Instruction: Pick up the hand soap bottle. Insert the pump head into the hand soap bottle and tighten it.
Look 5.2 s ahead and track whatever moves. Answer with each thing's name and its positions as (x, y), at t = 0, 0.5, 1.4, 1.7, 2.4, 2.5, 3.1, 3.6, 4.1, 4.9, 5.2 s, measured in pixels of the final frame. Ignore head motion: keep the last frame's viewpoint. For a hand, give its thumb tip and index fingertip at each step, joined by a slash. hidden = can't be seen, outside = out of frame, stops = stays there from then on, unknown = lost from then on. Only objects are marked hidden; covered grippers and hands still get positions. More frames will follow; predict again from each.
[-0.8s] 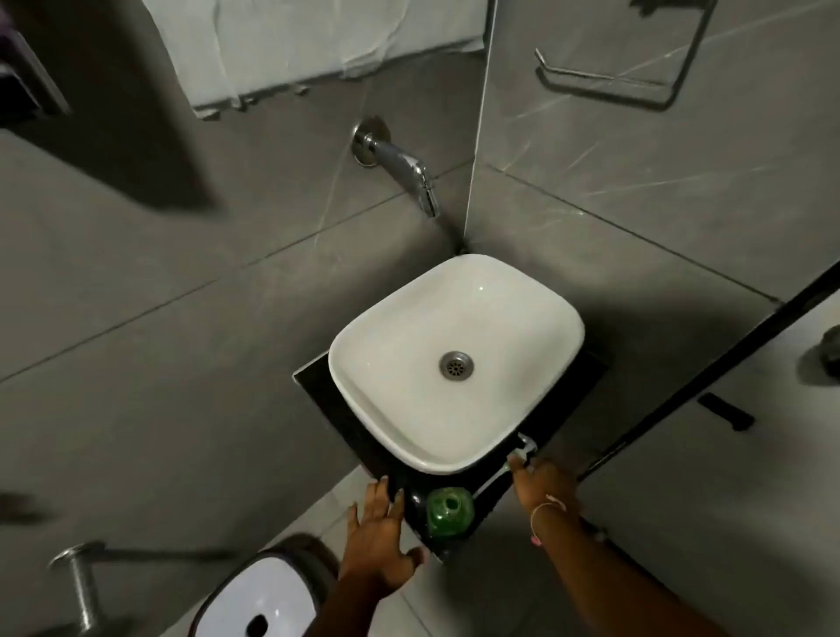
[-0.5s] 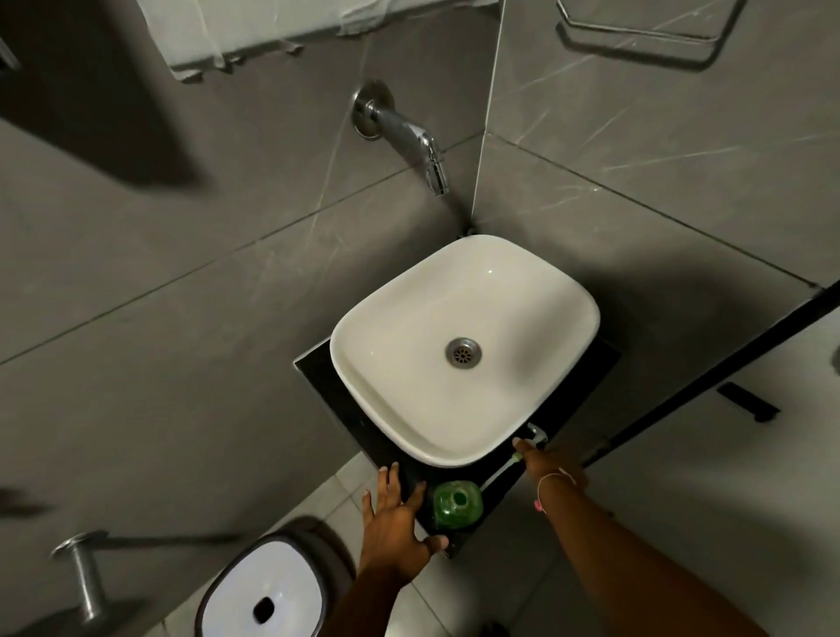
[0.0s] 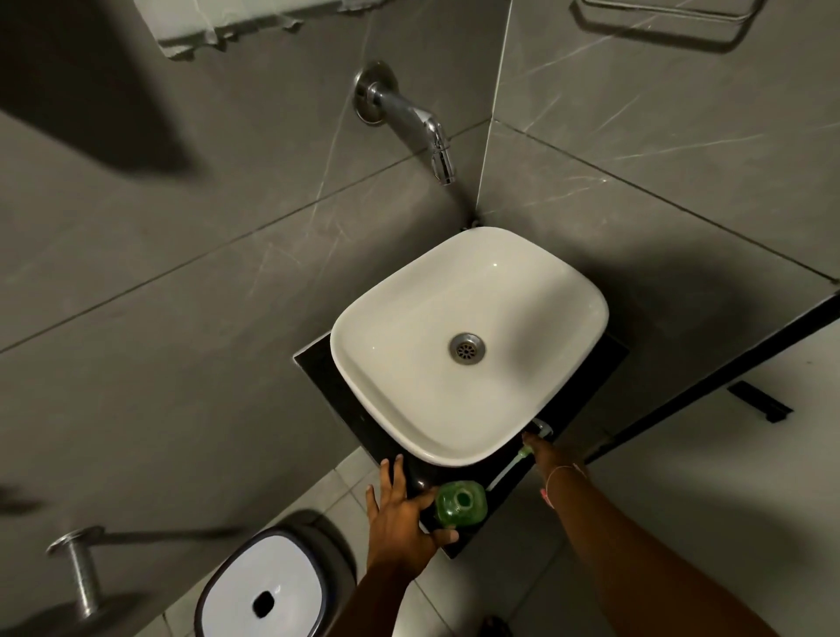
white pump head with tube: (537, 435) (540, 452) (466, 497) stops
left hand: (460, 535)/(444, 488) (457, 534)/(444, 488) (454, 533)/(445, 491) (449, 529)/(442, 493) (445, 529)/(436, 511) (450, 530)/(439, 498) stops
right hand: (523, 432)/(544, 455) (519, 465)/(535, 460) (448, 514)/(471, 504) (439, 513)/(463, 480) (429, 507)/(463, 495) (442, 515)/(459, 481) (437, 509)/(471, 500) (446, 510)/(462, 480) (444, 514)/(467, 494) (447, 514)/(461, 495) (445, 511)/(452, 479)

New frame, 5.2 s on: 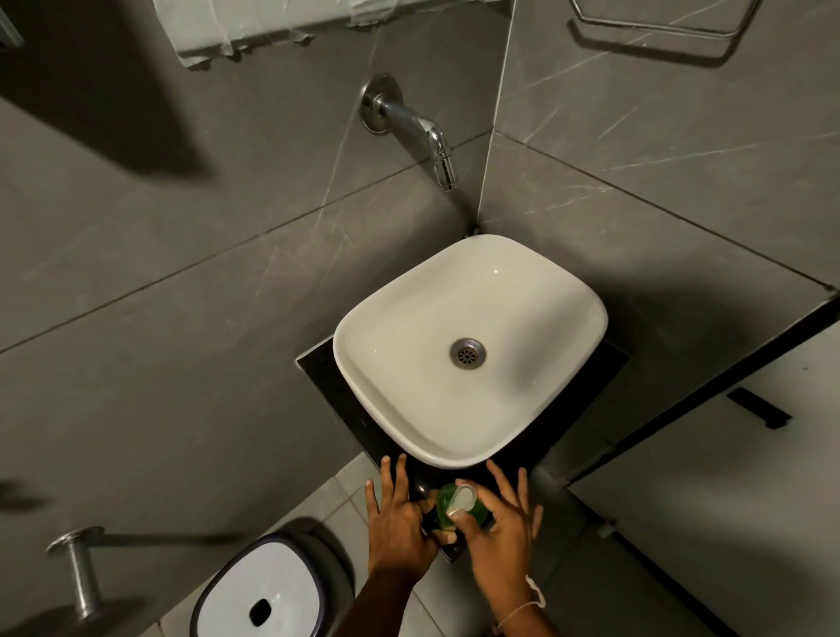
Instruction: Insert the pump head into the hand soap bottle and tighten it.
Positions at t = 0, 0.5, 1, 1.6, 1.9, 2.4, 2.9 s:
left hand: (448, 535)/(437, 504) (443, 533)/(437, 503) (445, 534)/(438, 502) (430, 520)/(430, 525) (434, 522)/(432, 516) (438, 525)/(434, 514) (446, 533)/(437, 502)
right hand: (445, 512)/(452, 481) (445, 516)/(453, 490) (446, 514)/(456, 487) (421, 509)/(467, 495) (432, 506)/(465, 494) (440, 520)/(458, 483) (452, 526)/(458, 472)

